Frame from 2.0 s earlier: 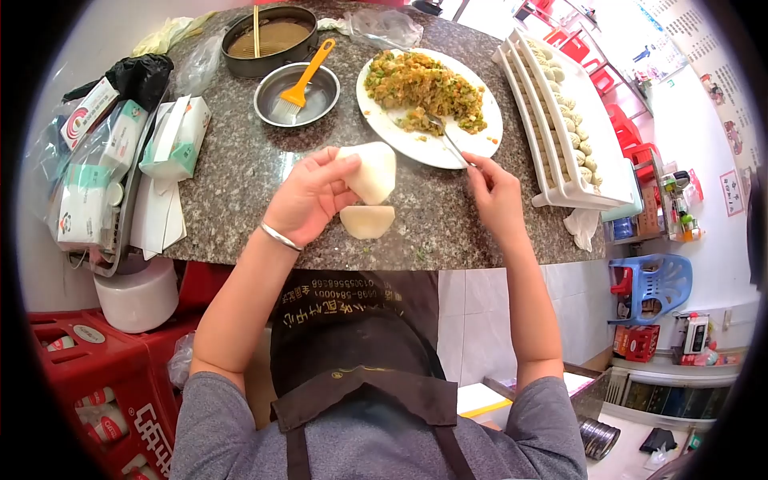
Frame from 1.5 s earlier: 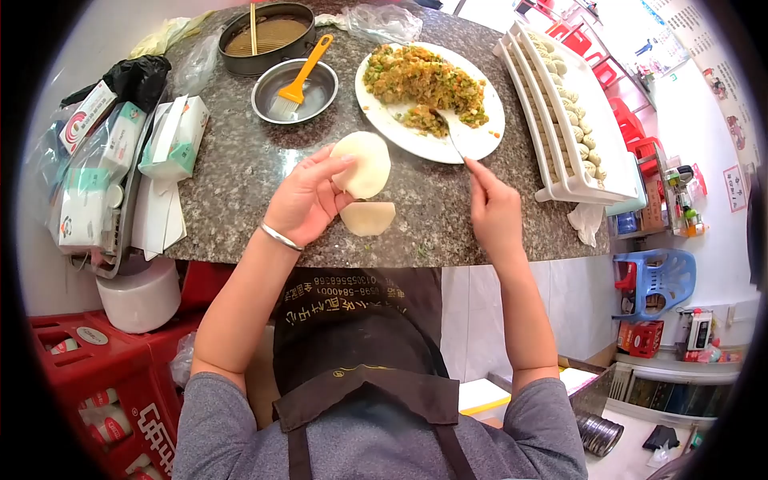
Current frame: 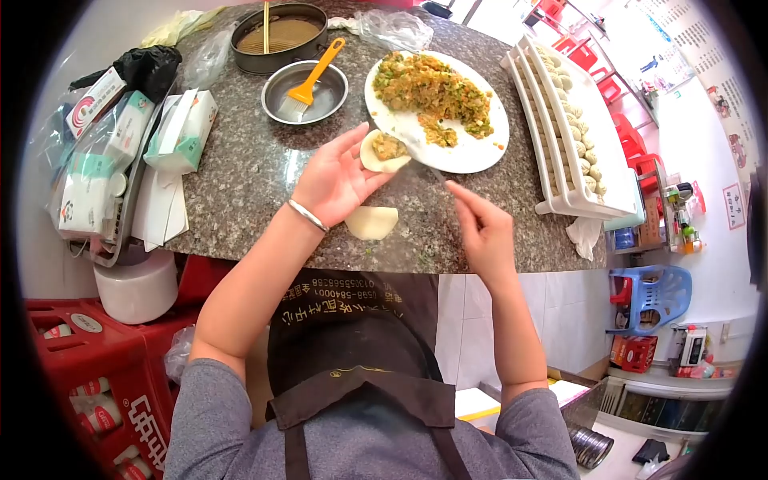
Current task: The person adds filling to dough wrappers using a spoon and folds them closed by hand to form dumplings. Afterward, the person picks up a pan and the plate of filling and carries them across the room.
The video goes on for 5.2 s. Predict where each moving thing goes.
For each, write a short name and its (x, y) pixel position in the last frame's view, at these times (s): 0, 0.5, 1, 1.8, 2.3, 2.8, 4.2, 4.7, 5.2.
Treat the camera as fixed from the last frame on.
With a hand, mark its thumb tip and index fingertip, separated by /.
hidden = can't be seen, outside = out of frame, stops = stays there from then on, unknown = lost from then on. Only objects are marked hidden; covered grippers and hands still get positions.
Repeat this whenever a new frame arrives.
long metal spoon: (433, 170) (429, 177) (467, 161) stops
round dough wrapper (dumpling): (385, 150) (396, 160) (391, 161) (430, 194) (426, 203) (427, 201) (433, 220) stops
left hand: (357, 123)/(390, 133) (370, 130)/(400, 141) (391, 170)/(398, 140) (420, 210)/(427, 191) (414, 208)/(424, 194) (421, 209)/(421, 186) (422, 219)/(429, 204) (420, 215)/(422, 204) (416, 209)/(418, 195)
right hand: (461, 206)/(453, 185) (454, 216)/(448, 196) (480, 187)/(478, 169) (450, 194)/(444, 188) (445, 199)/(443, 196) (451, 201)/(452, 198) (443, 207)/(444, 204) (448, 203)/(448, 202) (447, 201)/(450, 199)

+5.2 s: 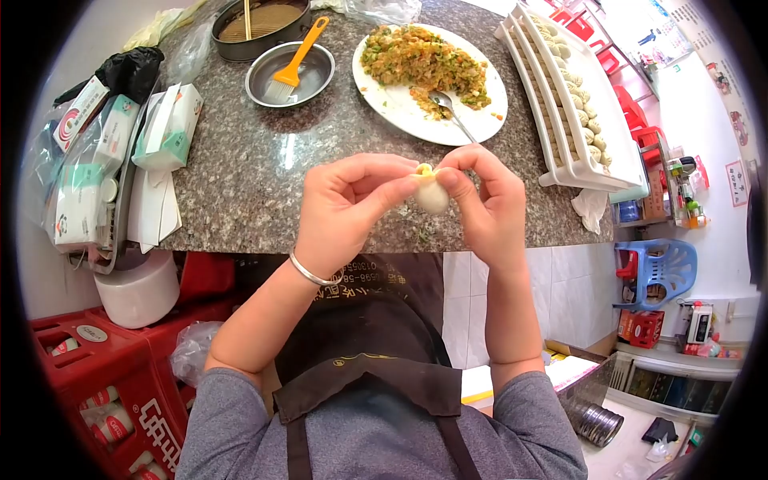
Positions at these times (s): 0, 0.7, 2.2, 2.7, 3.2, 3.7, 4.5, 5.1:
round dough wrapper (dumpling): (430, 190) (432, 192) (423, 186) (428, 183) (440, 198) (585, 63) hidden hidden
round dough wrapper (dumpling): hidden hidden hidden hidden hidden (371, 203) (389, 159) (408, 198)
left hand: (410, 184)/(412, 170) (409, 185)/(415, 171) (418, 173)/(421, 164) (404, 165)/(429, 159) (428, 172)/(431, 154) (360, 189)/(361, 169) (386, 159)/(377, 154) (396, 197)/(414, 153)
right hand: (444, 174)/(447, 172) (448, 171)/(448, 169) (435, 165)/(438, 165) (452, 158)/(451, 157) (433, 218)/(435, 170) (584, 51)/(586, 50) (412, 174)/(410, 164) (439, 189)/(430, 180)

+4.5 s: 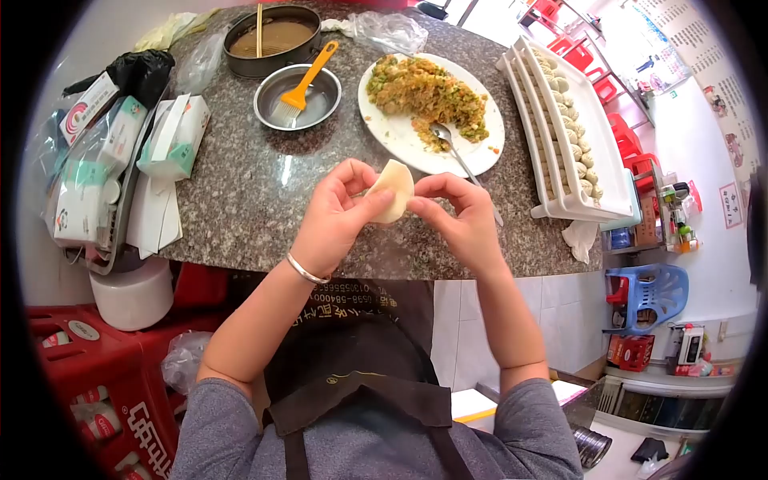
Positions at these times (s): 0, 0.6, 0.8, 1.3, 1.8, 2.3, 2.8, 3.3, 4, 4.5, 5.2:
long metal spoon: (463, 163) (463, 163) (463, 163) (486, 159) (465, 165) (441, 166) (425, 186) (419, 185) (463, 148) (446, 131) (446, 131)
round dough wrapper (dumpling): (390, 192) (408, 231) (396, 246) (369, 195) (393, 178) (396, 166) (393, 165) (369, 160) (425, 114) (411, 92) (413, 108)
left hand: (388, 192)/(379, 186) (396, 230)/(414, 187) (407, 247)/(414, 232) (353, 182)/(369, 177) (370, 162)/(393, 162) (370, 141)/(399, 142) (371, 145)/(396, 144) (338, 134)/(371, 140) (424, 118)/(423, 99) (399, 107)/(403, 91) (401, 112)/(405, 100)
right hand: (411, 207)/(409, 197) (436, 223)/(428, 215) (447, 214)/(441, 197) (497, 191)/(493, 175) (479, 191)/(474, 177) (462, 189)/(455, 173) (447, 220)/(442, 199) (446, 216)/(433, 199) (454, 152)/(455, 137) (431, 97)/(424, 93) (431, 106)/(429, 106)

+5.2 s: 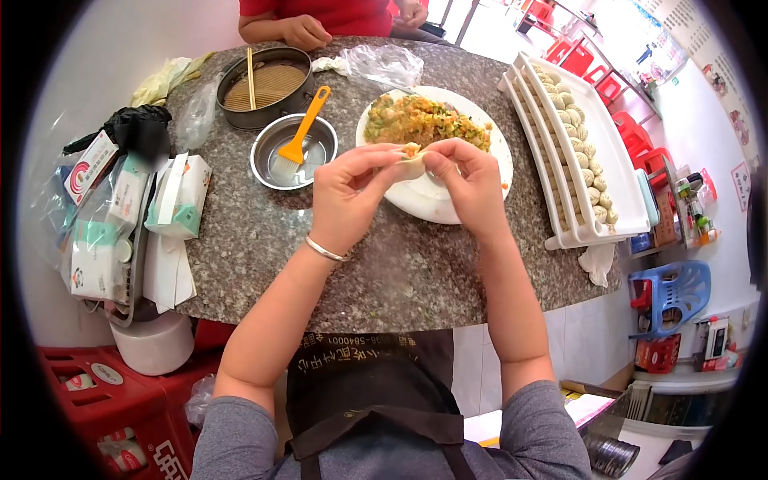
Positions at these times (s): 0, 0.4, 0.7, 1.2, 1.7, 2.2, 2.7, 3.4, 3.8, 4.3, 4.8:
round dough wrapper (dumpling): (409, 162) (407, 166) (413, 170) (415, 173) (416, 173) (414, 175) (413, 183) (415, 181) (410, 186) (408, 185) (398, 183)
right hand: (428, 158)/(426, 156) (423, 163)/(423, 161) (426, 163)/(424, 159) (428, 166)/(427, 164) (429, 161)/(431, 159) (422, 162)/(424, 164) (417, 170)/(418, 166) (421, 164)/(424, 160) (417, 169)/(418, 164) (416, 160)/(419, 163) (411, 164)/(415, 164)

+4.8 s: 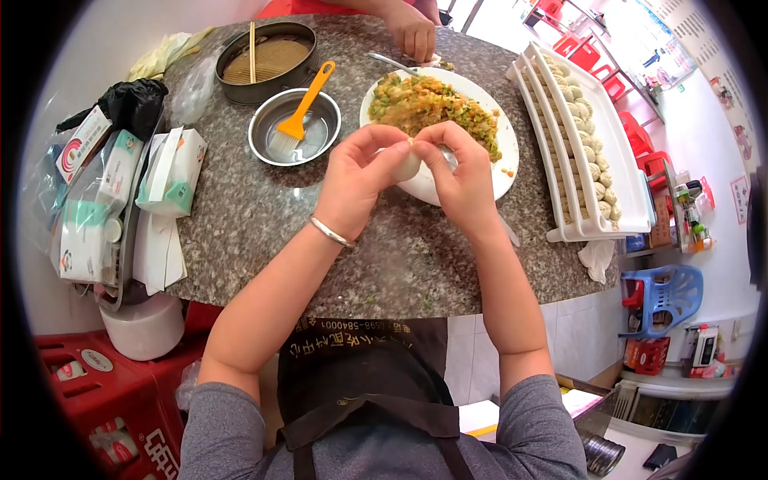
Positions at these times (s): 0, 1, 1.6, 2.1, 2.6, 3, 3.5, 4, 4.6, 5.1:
long metal spoon: (461, 172) (461, 172) (461, 172) (461, 172) (465, 178) (413, 138) (450, 154) (431, 138) (474, 147) (474, 189)
round dough wrapper (dumpling): (406, 162) (423, 157) (617, 211) stops
left hand: (403, 144)/(405, 140) (399, 131)/(414, 127) (411, 138)/(424, 135) (438, 191)/(443, 179) (449, 225)/(463, 211) (428, 211)/(459, 209) (441, 226)/(462, 219) (429, 225)/(462, 222) (417, 186)/(453, 183) (381, 131)/(422, 135)
right hand: (419, 144)/(423, 144) (420, 175)/(422, 129) (624, 214)/(625, 205) (534, 234)/(538, 215) (490, 206)/(484, 185) (442, 171)/(427, 144) (483, 184)/(474, 169) (461, 160)/(446, 145) (485, 172)/(477, 154) (590, 432)/(510, 466)

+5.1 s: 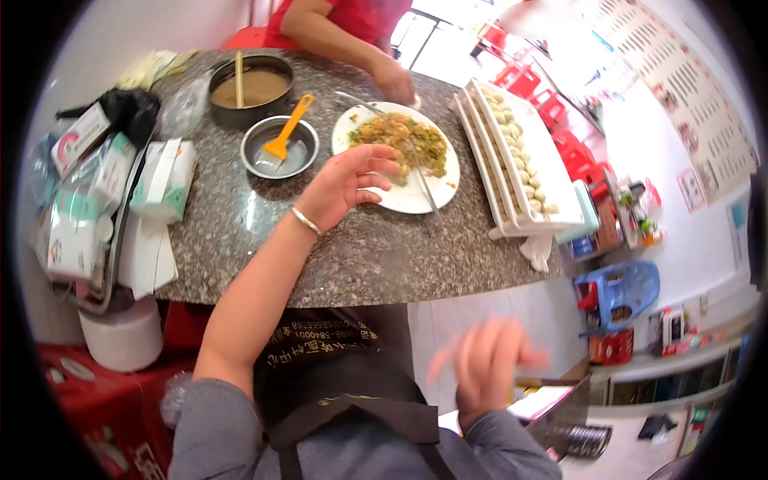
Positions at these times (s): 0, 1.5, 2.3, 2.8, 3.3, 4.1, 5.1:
left hand: (362, 147)/(388, 152) (372, 153)/(394, 160) (363, 153)/(387, 153) (314, 121)/(311, 113) (244, 86)/(233, 84) (424, 299)/(426, 294) (261, 199)/(251, 169)
right hand: (554, 342)/(498, 383) (549, 415)/(507, 459) (604, 368)/(563, 425) (618, 402)/(575, 443) (575, 373)/(547, 383) (463, 325)/(469, 298) (474, 310)/(479, 303)

